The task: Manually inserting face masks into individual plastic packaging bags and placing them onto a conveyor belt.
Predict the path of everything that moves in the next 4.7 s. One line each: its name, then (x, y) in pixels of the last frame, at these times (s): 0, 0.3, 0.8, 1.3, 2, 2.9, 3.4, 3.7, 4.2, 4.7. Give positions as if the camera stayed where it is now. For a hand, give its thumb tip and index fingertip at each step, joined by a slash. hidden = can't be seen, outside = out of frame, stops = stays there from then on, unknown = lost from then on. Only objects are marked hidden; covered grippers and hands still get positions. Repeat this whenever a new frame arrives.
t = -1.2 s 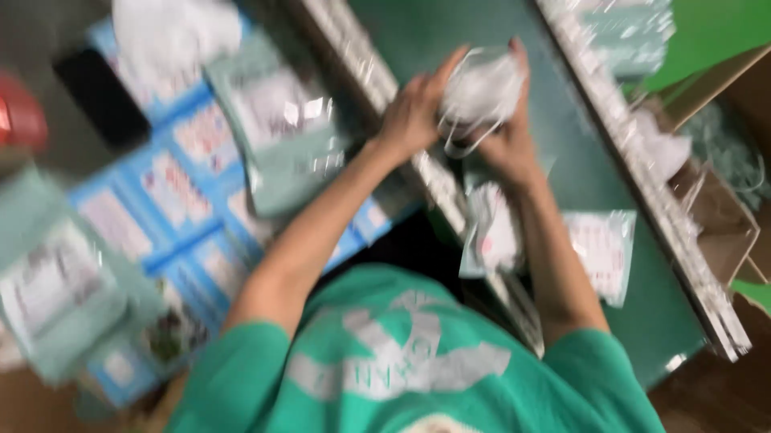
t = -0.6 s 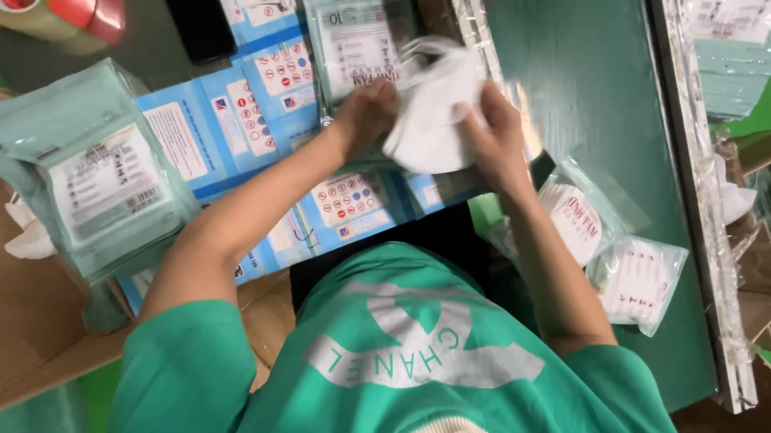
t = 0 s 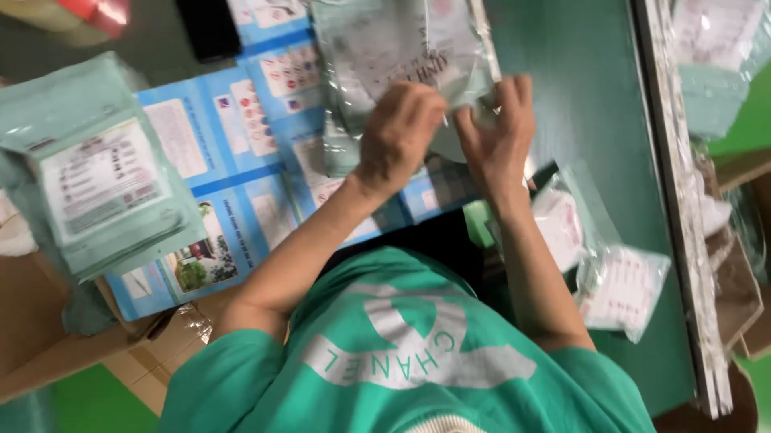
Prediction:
stack of white face masks: (443, 108) (468, 110) (476, 75) (480, 124) (486, 190) (579, 249) (622, 277) stops
pale green printed plastic mask bag: (404, 60) (461, 65) (470, 70) (515, 152) (507, 177) (622, 272) stops
stack of white face masks: hidden hidden hidden hidden hidden hidden (583, 109) (580, 113) (604, 121) (417, 128)
pale green printed plastic mask bag: hidden (405, 53) (405, 53) (405, 53) (405, 53) (405, 53) (405, 53) (405, 53) (393, 58) (369, 63)
left hand: (432, 108)/(431, 104) (443, 115)/(428, 88) (488, 140)/(485, 116) (506, 149)/(518, 119) (506, 148)/(498, 146) (497, 85)/(502, 24) (542, 146)/(580, 47) (541, 167)/(567, 57) (432, 108)/(434, 101) (391, 101)/(399, 92)
right hand: (463, 110)/(481, 101) (507, 106)/(524, 77) (522, 120)/(519, 108) (515, 162)/(534, 145) (566, 154)/(568, 149) unknown

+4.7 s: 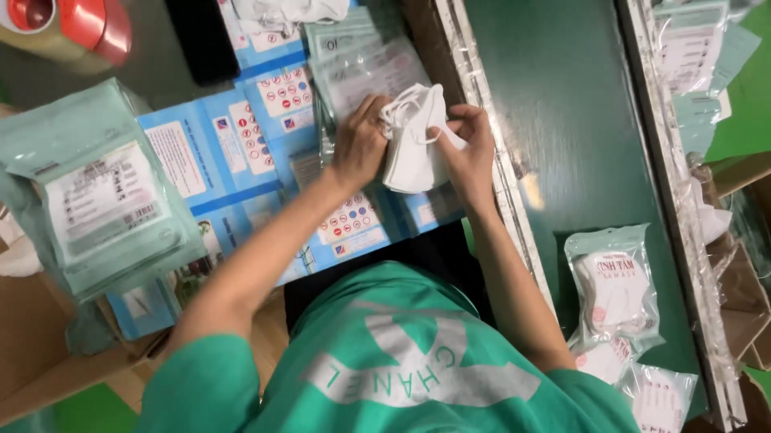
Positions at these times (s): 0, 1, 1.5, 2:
stack of white face masks: (416, 142) (410, 109) (426, 139) (445, 194)
pale green printed plastic mask bag: (367, 84) (367, 56) (470, 138) (475, 180)
left hand: (390, 116)/(397, 106) (400, 114)/(391, 92) (428, 153)/(427, 120) (407, 137)/(405, 142)
right hand: (435, 123)/(447, 109) (446, 138)/(439, 126) (460, 156)/(468, 136) (516, 140)/(515, 136)

